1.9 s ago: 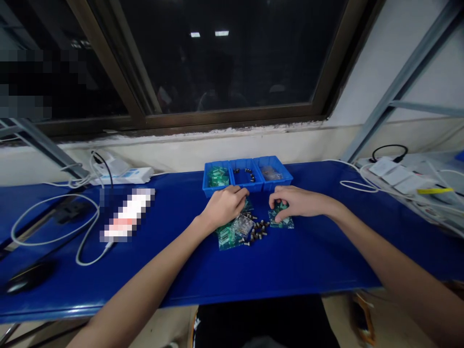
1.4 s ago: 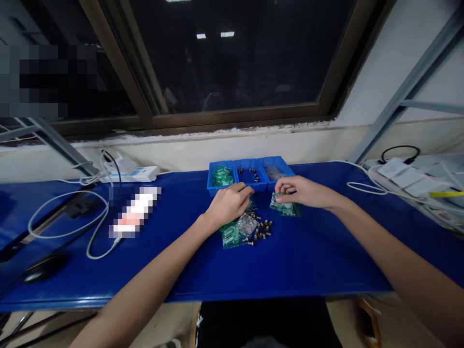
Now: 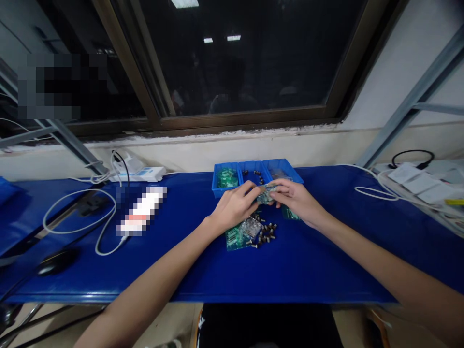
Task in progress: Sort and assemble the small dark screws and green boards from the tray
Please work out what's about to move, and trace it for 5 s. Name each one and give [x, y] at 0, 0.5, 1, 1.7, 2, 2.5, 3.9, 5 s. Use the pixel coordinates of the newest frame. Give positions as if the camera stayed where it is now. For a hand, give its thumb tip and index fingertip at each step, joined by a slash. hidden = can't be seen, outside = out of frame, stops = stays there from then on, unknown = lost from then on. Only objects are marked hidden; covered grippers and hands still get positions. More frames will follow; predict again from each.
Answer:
green board in small plastic bag: [266, 195] [264, 191] [267, 193] [227, 161] [228, 177] [228, 178] hidden hidden
green board in small plastic bag: [291, 214] [291, 214] [291, 214] [291, 214] [291, 214] [290, 207] [279, 205] [270, 195]
left hand: [257, 202]/[264, 190] [256, 193]/[258, 185] [261, 203]/[263, 190] [215, 163]/[226, 150] [222, 174]/[226, 169] [252, 198]/[259, 193] [275, 185]/[279, 183] [251, 204]/[260, 196]
right hand: [268, 193]/[265, 187] [266, 199]/[264, 195] [268, 197]/[269, 203] [269, 195]/[262, 189] [269, 197]/[265, 196] [281, 214]/[281, 203] [281, 210]/[269, 205] [265, 198]/[263, 189]

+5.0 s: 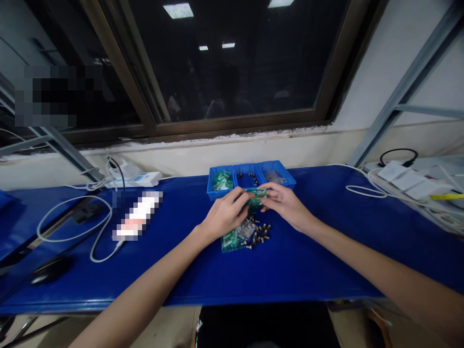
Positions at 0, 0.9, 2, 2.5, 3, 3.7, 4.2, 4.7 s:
green board in small plastic bag: [257, 195] [258, 191] [250, 193] [249, 197] [253, 194] [223, 181] [222, 180] hidden
left hand: [246, 206]/[254, 198] [244, 201]/[254, 189] [248, 201]/[249, 183] [244, 201]/[248, 193] [252, 203]/[252, 187] [220, 181]/[219, 180] [248, 208]/[253, 204] [246, 205]/[251, 202]
right hand: [259, 200]/[257, 191] [261, 198]/[256, 182] [262, 196]/[255, 193] [261, 199]/[252, 192] [260, 196]/[267, 207] [259, 219]/[256, 217] [264, 222]/[265, 224] [268, 221]/[268, 220]

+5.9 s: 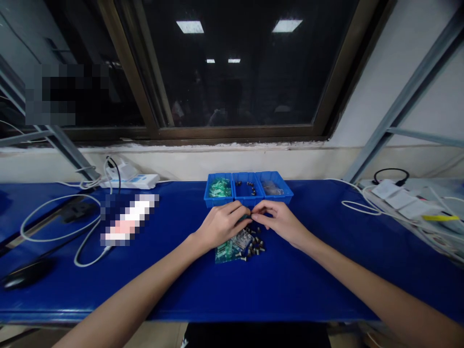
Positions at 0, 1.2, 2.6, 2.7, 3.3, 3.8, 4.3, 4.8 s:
small dark screw: [251, 215] [251, 214] [251, 214] [251, 214] [254, 190] hidden hidden hidden
left hand: [249, 220]/[248, 217] [249, 219]/[248, 218] [251, 221]/[245, 221] [250, 220]/[244, 221] [239, 206]/[241, 203] [235, 221]/[239, 216] [236, 218]/[239, 216] [241, 214]/[250, 204]
right hand: [253, 217]/[253, 218] [254, 213]/[251, 222] [257, 214]/[249, 215] [257, 215]/[249, 214] [256, 194]/[254, 195] [249, 219]/[244, 221] [247, 218]/[244, 223] [250, 208]/[249, 208]

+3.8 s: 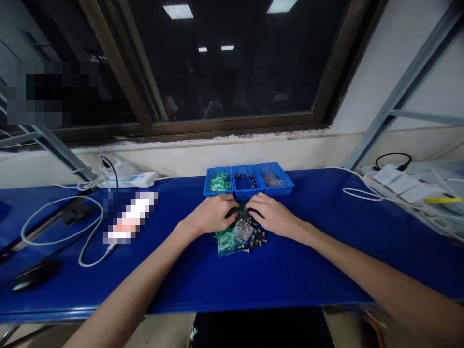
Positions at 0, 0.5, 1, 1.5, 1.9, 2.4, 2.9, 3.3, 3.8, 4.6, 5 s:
small clear plastic parts bag: hidden [240, 208] [245, 203] [245, 203] [246, 200] [246, 198] [247, 196] [248, 196] [246, 189] [270, 178] [271, 179]
left hand: [236, 213]/[240, 209] [237, 211]/[240, 208] [241, 206]/[250, 197] [241, 201]/[243, 202] [240, 204]/[246, 190] [240, 201]/[242, 198] [240, 202]/[244, 192] [241, 202]/[245, 195] [238, 200]/[244, 186] [233, 200]/[243, 195] [236, 205]/[242, 203]
right hand: [250, 211]/[244, 213] [248, 211]/[245, 215] [250, 200]/[249, 201] [247, 203]/[245, 204] [249, 198]/[249, 203] [250, 198]/[248, 193] [249, 200]/[248, 204] [249, 200]/[250, 204] [251, 199]/[246, 200] [277, 177]/[272, 177] [256, 209]/[246, 207]

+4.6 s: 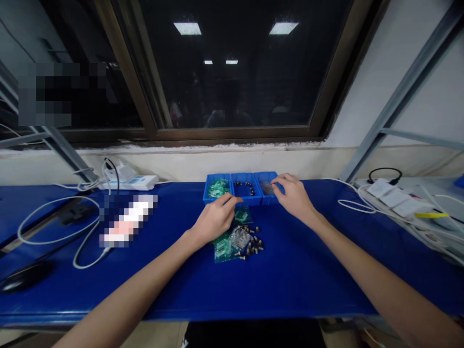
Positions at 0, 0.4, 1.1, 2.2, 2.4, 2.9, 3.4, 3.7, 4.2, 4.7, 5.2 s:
green board in small plastic bag: [243, 216] [243, 215] [242, 212] [245, 208] [245, 209] [244, 209] [244, 209] [242, 201] stops
left hand: [232, 207]/[242, 203] [234, 212]/[241, 210] [234, 211]/[241, 209] [236, 213]/[241, 209] [237, 212]/[240, 210] [236, 212]/[242, 198] [238, 210]/[241, 207] [242, 209]/[238, 196] [238, 213]/[246, 194] [240, 208]/[240, 187] [240, 210]/[244, 189]
right hand: [275, 186]/[270, 186] [254, 217]/[244, 214] [252, 212]/[241, 213] [252, 205]/[248, 207] [251, 206]/[249, 208] [249, 206]/[252, 207] [249, 206]/[246, 206] [248, 205]/[253, 213] [250, 203]/[253, 208] [252, 202]/[247, 197] [248, 208]/[245, 206]

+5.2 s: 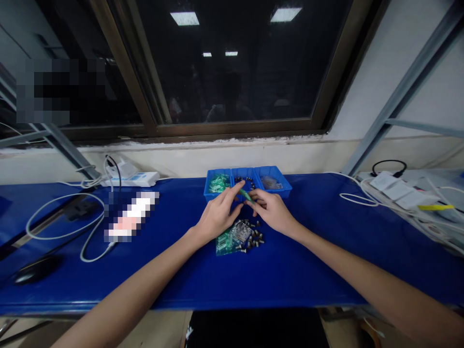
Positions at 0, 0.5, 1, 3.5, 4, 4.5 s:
green board in small plastic bag: [245, 195] [248, 194] [242, 188] [219, 182] stops
left hand: [241, 205]/[244, 184] [241, 209]/[247, 186] [234, 197]/[241, 183] [235, 201]/[241, 197] stops

